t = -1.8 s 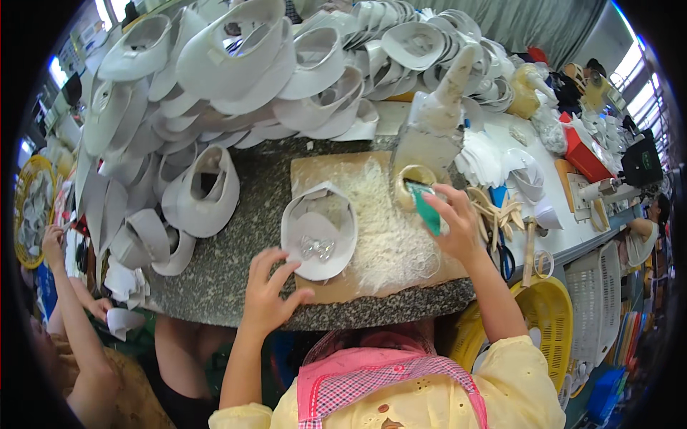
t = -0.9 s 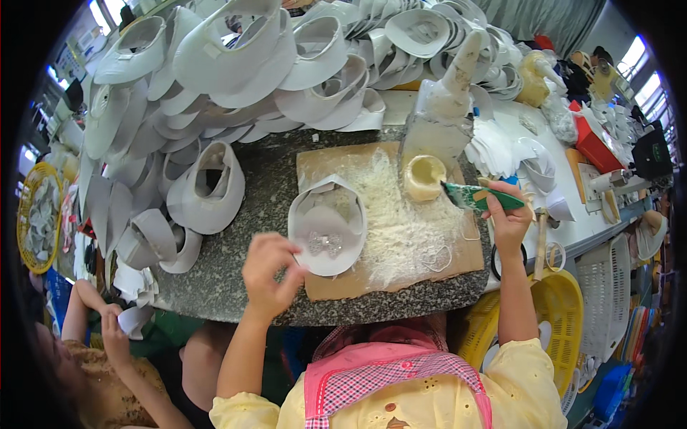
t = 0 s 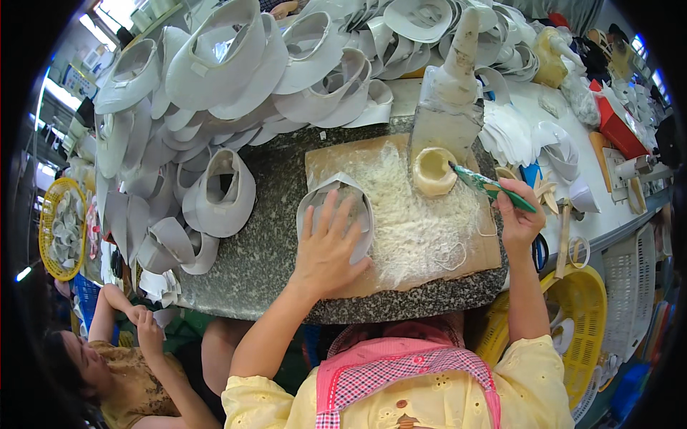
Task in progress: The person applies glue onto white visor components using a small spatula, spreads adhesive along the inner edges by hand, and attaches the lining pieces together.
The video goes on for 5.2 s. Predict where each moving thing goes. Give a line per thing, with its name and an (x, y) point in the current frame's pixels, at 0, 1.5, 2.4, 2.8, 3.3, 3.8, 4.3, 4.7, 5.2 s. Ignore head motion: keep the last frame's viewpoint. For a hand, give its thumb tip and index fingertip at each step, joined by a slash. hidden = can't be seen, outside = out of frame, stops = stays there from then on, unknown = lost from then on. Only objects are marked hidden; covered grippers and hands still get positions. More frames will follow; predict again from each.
white visor with sparkly bow: (335, 214) (296, 214) (301, 198) (275, 184) (321, 223) stops
green glue brush: (492, 188) (491, 202) (464, 199) (478, 205) (475, 207) (473, 210) (481, 212) (489, 211) (491, 213)
left hand: (365, 258)/(360, 224) (240, 219)/(253, 218) (255, 218)/(269, 203) (272, 219)/(270, 213) (319, 233)/(305, 215) (308, 198)/(303, 178) (309, 203)/(303, 184) (300, 206)/(295, 191) (321, 189)/(323, 173)
right hand: (500, 193)/(503, 183) (502, 199)/(502, 189) (482, 204)/(482, 192) (495, 207)/(495, 195) (491, 207)/(492, 196) (486, 211)/(486, 199) (495, 211)/(494, 200) (503, 210)/(503, 201) (504, 213)/(506, 203)

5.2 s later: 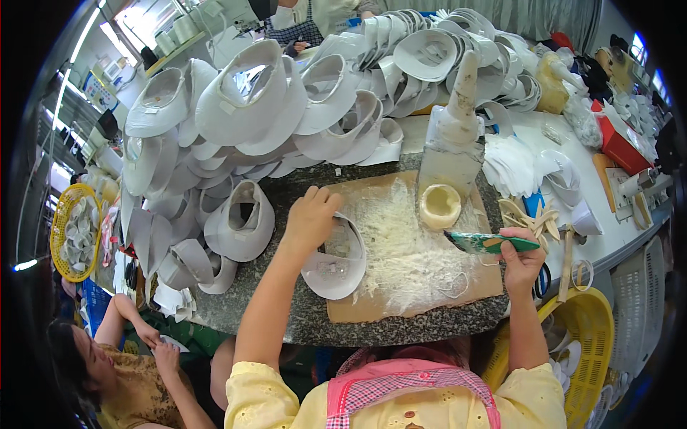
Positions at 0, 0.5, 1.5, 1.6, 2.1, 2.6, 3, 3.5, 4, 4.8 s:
white visor with sparkly bow: (335, 257) (297, 251) (303, 211) (307, 217) (359, 222) (353, 226) (352, 226) (371, 227) (377, 262) (321, 226)
green glue brush: (489, 243) (485, 230) (483, 220) (485, 220) (480, 225) (484, 227) (488, 223) (491, 224) (479, 244) (434, 266)
left hand: (334, 222)/(336, 207) (246, 207)/(236, 205) (261, 184)/(253, 184) (280, 175)/(280, 169) (352, 235)/(340, 183) (334, 234)/(325, 229) (321, 247)/(299, 218) (330, 252)/(332, 216) (357, 304)/(360, 306) (361, 201)/(377, 191)
right hand: (502, 243)/(504, 233) (495, 228)/(496, 219) (496, 220)/(495, 210) (497, 219)/(498, 209) (493, 225)/(494, 214) (493, 232)/(493, 224) (498, 229)/(499, 220) (498, 231)/(501, 223) (489, 244)/(490, 236) (446, 269)/(444, 259)

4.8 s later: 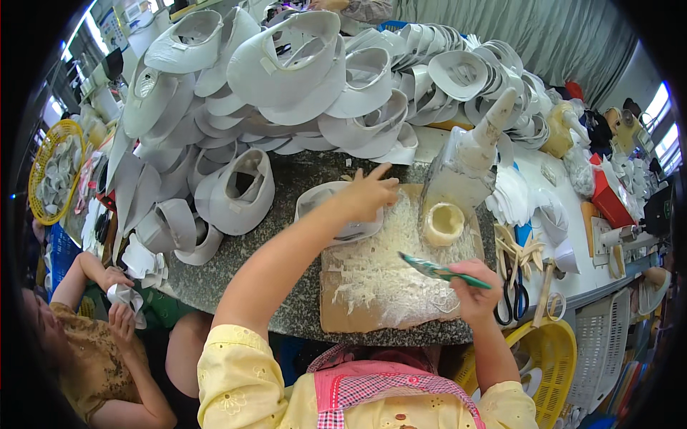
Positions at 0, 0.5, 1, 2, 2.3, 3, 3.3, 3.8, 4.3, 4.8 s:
green glue brush: (442, 271) (371, 254) (358, 237) (403, 206) (429, 220) (440, 221) (405, 174) (371, 181) (375, 208) (372, 191)
left hand: (373, 195)/(391, 189) (311, 233)/(296, 218) (331, 245)/(306, 217) (336, 208)/(318, 192) (335, 205)/(322, 186) (366, 221)/(345, 199) (403, 236)/(398, 211) (419, 245)/(418, 225) (401, 294)/(413, 279) (311, 215)/(310, 192)
right hand: (452, 276)/(453, 266) (379, 216)/(365, 220) (376, 205)/(363, 203) (427, 202)/(420, 192) (460, 200)/(449, 190) (472, 205)/(466, 194) (415, 177)/(409, 165) (371, 179)/(365, 175) (385, 204)/(375, 201) (376, 188)/(369, 184)

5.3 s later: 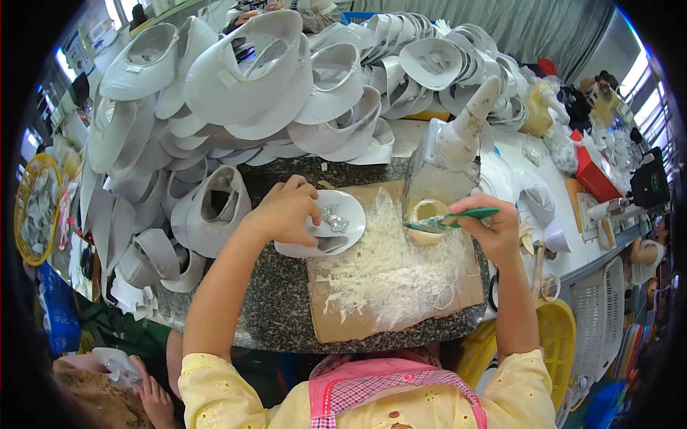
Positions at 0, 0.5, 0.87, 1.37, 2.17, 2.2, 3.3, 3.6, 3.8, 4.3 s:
white visor with sparkly bow: (325, 223) (323, 232) (319, 231) (321, 231) (335, 216) (335, 215) (316, 225) (313, 225) (323, 219) (240, 199)
green glue brush: (449, 220) (414, 275) (404, 290) (412, 280) (433, 265) (433, 264) (414, 270) (419, 254) (415, 255) (449, 249)
left hand: (309, 241)/(315, 227) (346, 216)/(350, 208) (337, 214)/(348, 195) (337, 214)/(347, 196) (345, 210)/(345, 193) (345, 209)/(345, 191) (337, 215)/(338, 196) (335, 209)/(338, 199) (332, 178)/(337, 173) (186, 164)/(189, 167)
right hand: (458, 220)/(455, 212) (430, 273)/(427, 263) (427, 280)/(421, 273) (438, 271)/(434, 264) (450, 261)/(448, 253) (450, 261)/(449, 253) (444, 264)/(441, 256) (447, 257)/(447, 245) (440, 259)/(442, 248) (471, 247)/(466, 234)

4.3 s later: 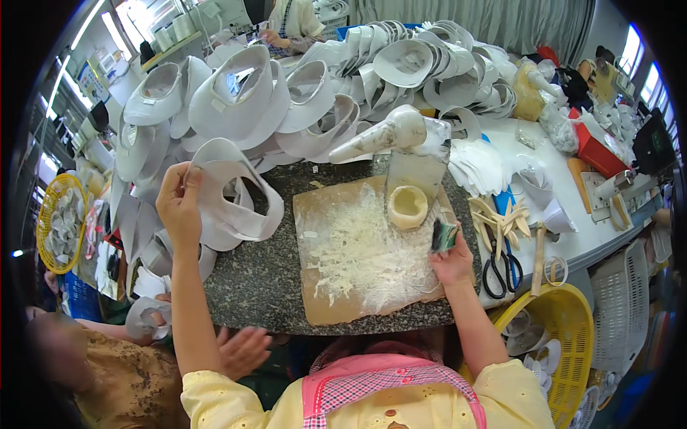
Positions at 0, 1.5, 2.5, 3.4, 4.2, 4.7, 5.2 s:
white visor with sparkly bow: (234, 193) (342, 345) (331, 328) (319, 288) (321, 288) (312, 290) (314, 291)
green glue brush: (443, 237) (459, 256) (428, 205) (416, 223) stops
bunch of cream strips: (500, 220) (500, 220) (500, 220) (500, 220) (481, 218) (492, 222) (481, 219)
left hand: (191, 167)/(195, 170) (295, 331)/(298, 333) (287, 319)/(289, 322) (282, 274)/(285, 271) (284, 277)/(286, 273) (273, 283)/(276, 278) (274, 287)/(277, 277)
right hand: (459, 230)/(453, 218) (469, 231)/(465, 229) (430, 189)/(430, 182) (502, 221)/(524, 202) (481, 199)/(504, 175) (506, 225)/(514, 185) (481, 225)/(480, 201)

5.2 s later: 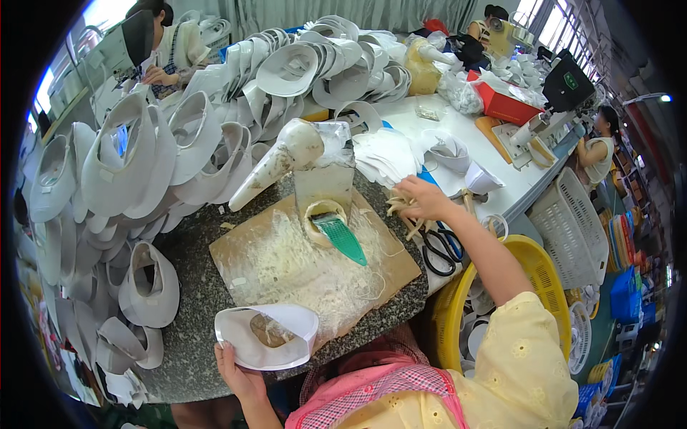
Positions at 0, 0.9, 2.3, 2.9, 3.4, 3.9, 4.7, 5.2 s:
white visor with sparkly bow: (266, 336) (277, 333) (298, 383) (286, 379) (312, 352) (310, 339) (272, 383) (244, 357)
bunch of cream strips: (406, 208) (411, 209) (193, 354) (98, 367) stops
single cream strip: hidden hidden hidden hidden (405, 181) (413, 185) (174, 401) (174, 401)
left hand: (227, 346)/(225, 334) (237, 339)/(235, 334) (270, 387)/(273, 386) (254, 391)/(247, 383) (262, 364)/(254, 346) (269, 352)/(260, 340) (249, 395)/(251, 393) (212, 387)/(214, 385)
right hand: (406, 212)/(398, 189) (400, 213)/(387, 191) (166, 348)/(160, 343) (235, 316)/(215, 316) (398, 188)/(404, 188) (428, 185)/(433, 183) (201, 327)/(194, 315) (265, 310)/(261, 311)

